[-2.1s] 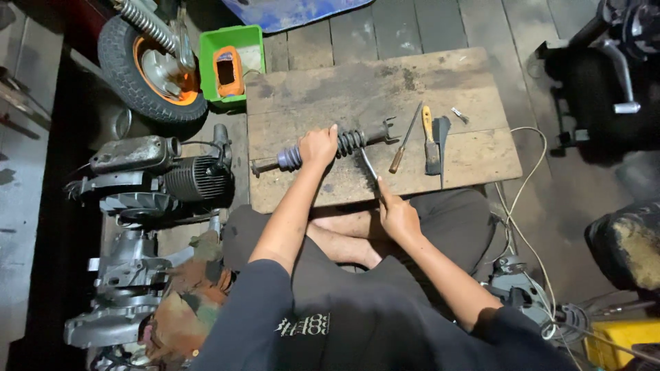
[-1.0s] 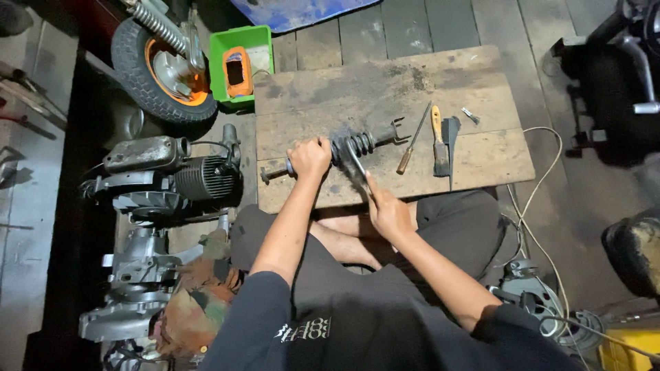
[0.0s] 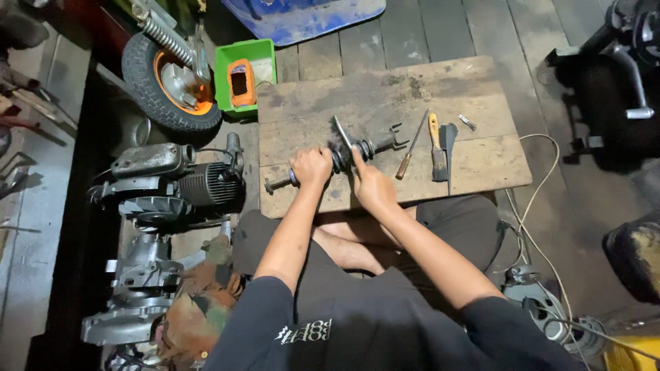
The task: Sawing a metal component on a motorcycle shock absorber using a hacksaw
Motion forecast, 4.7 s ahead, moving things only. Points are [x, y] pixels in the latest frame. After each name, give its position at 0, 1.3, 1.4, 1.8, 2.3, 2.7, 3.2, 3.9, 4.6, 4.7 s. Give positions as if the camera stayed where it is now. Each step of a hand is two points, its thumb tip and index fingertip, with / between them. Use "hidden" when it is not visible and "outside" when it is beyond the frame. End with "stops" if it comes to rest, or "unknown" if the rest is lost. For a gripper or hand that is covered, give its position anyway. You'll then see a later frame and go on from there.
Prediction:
metal wire brush: [345, 141] [356, 174] [358, 168] [348, 147] [348, 147] [346, 143] [347, 149] [350, 151] [350, 150] [352, 157]
left hand: [322, 149]/[321, 156] [324, 137]/[318, 147] [327, 140]/[320, 148] [329, 145]/[322, 150] [329, 148]/[324, 154] [326, 145]/[322, 155] [332, 157]/[325, 160] [334, 162]/[328, 163] [330, 154]/[325, 160] [330, 153]/[326, 159]
right hand: [357, 175]/[353, 148] [370, 210]/[365, 182] [370, 201]/[366, 177] [357, 179]/[354, 154] [357, 179]/[354, 152] [356, 177]/[352, 149] [358, 179]/[353, 153] [359, 181]/[354, 156] [360, 184]/[355, 157] [363, 189]/[358, 162]

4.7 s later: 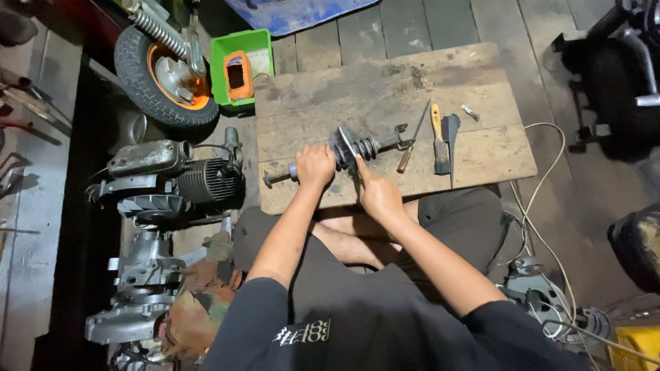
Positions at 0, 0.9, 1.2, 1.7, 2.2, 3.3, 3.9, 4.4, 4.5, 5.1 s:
metal wire brush: [352, 151] [354, 154] [346, 137] [345, 138] [348, 145] [353, 151] [352, 150] [354, 161] [354, 157] [350, 135]
left hand: [329, 147]/[325, 153] [325, 136]/[320, 147] [325, 133]/[318, 146] [323, 135]/[318, 145] [322, 135]/[318, 146] [324, 136]/[320, 145] [323, 136]/[321, 144] [323, 134]/[320, 144] [323, 133]/[319, 144] [332, 141]/[324, 142]
right hand: [363, 184]/[358, 156] [366, 191]/[361, 162] [358, 171]/[353, 143] [355, 169]/[351, 144] [359, 180]/[354, 151] [364, 187]/[359, 158] [363, 187]/[359, 158] [369, 198]/[363, 171] [366, 193]/[361, 165] [359, 166]/[355, 141]

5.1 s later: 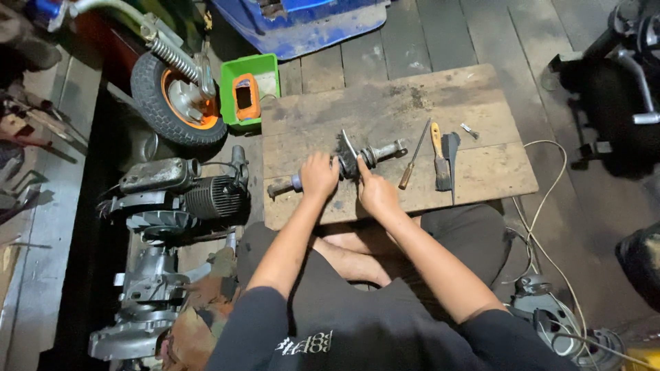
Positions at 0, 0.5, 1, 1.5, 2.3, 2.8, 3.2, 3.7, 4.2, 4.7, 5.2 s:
metal wire brush: [354, 154] [355, 166] [356, 164] [349, 156] [359, 175] [360, 174] [352, 162] stops
right hand: [362, 184]/[359, 160] [365, 200]/[361, 173] [366, 199]/[362, 169] [361, 188]/[356, 162] [372, 209]/[366, 182] [371, 209]/[367, 181] [363, 194]/[359, 167] stops

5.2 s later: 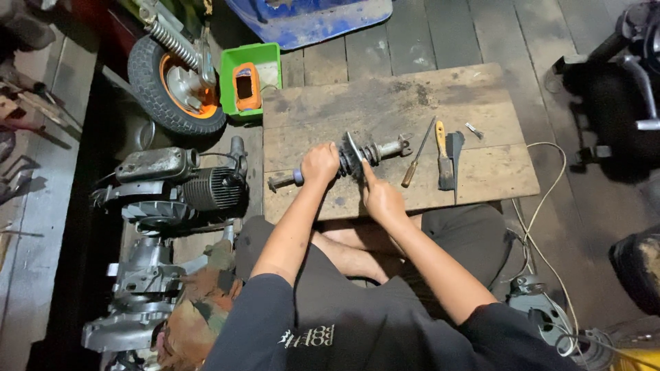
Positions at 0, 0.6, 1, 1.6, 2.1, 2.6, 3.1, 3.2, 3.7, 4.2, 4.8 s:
right hand: [367, 188]/[364, 162] [367, 189]/[364, 161] [372, 198]/[367, 170] [368, 191]/[366, 165] [370, 197]/[366, 169] [373, 196]/[369, 170] [376, 201]/[371, 170] [370, 191]/[367, 163] [372, 199]/[368, 169] stops

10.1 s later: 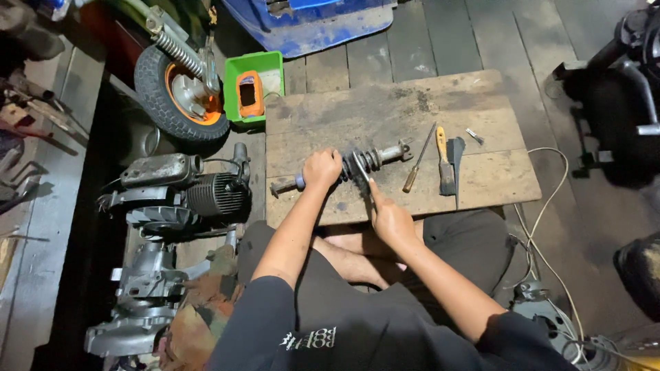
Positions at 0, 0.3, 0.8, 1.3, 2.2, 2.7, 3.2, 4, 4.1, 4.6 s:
metal wire brush: [365, 175] [362, 166] [358, 163] [359, 162] [363, 169] [361, 167] [357, 156] [364, 171] [366, 178] [364, 170]
right hand: [375, 210]/[372, 183] [372, 201]/[368, 176] [368, 198]/[365, 170] [369, 195]/[366, 170] [373, 203]/[368, 176] [370, 201]/[366, 174] [367, 191]/[364, 164] [374, 206]/[370, 177] [379, 214]/[375, 187] [374, 206]/[369, 177]

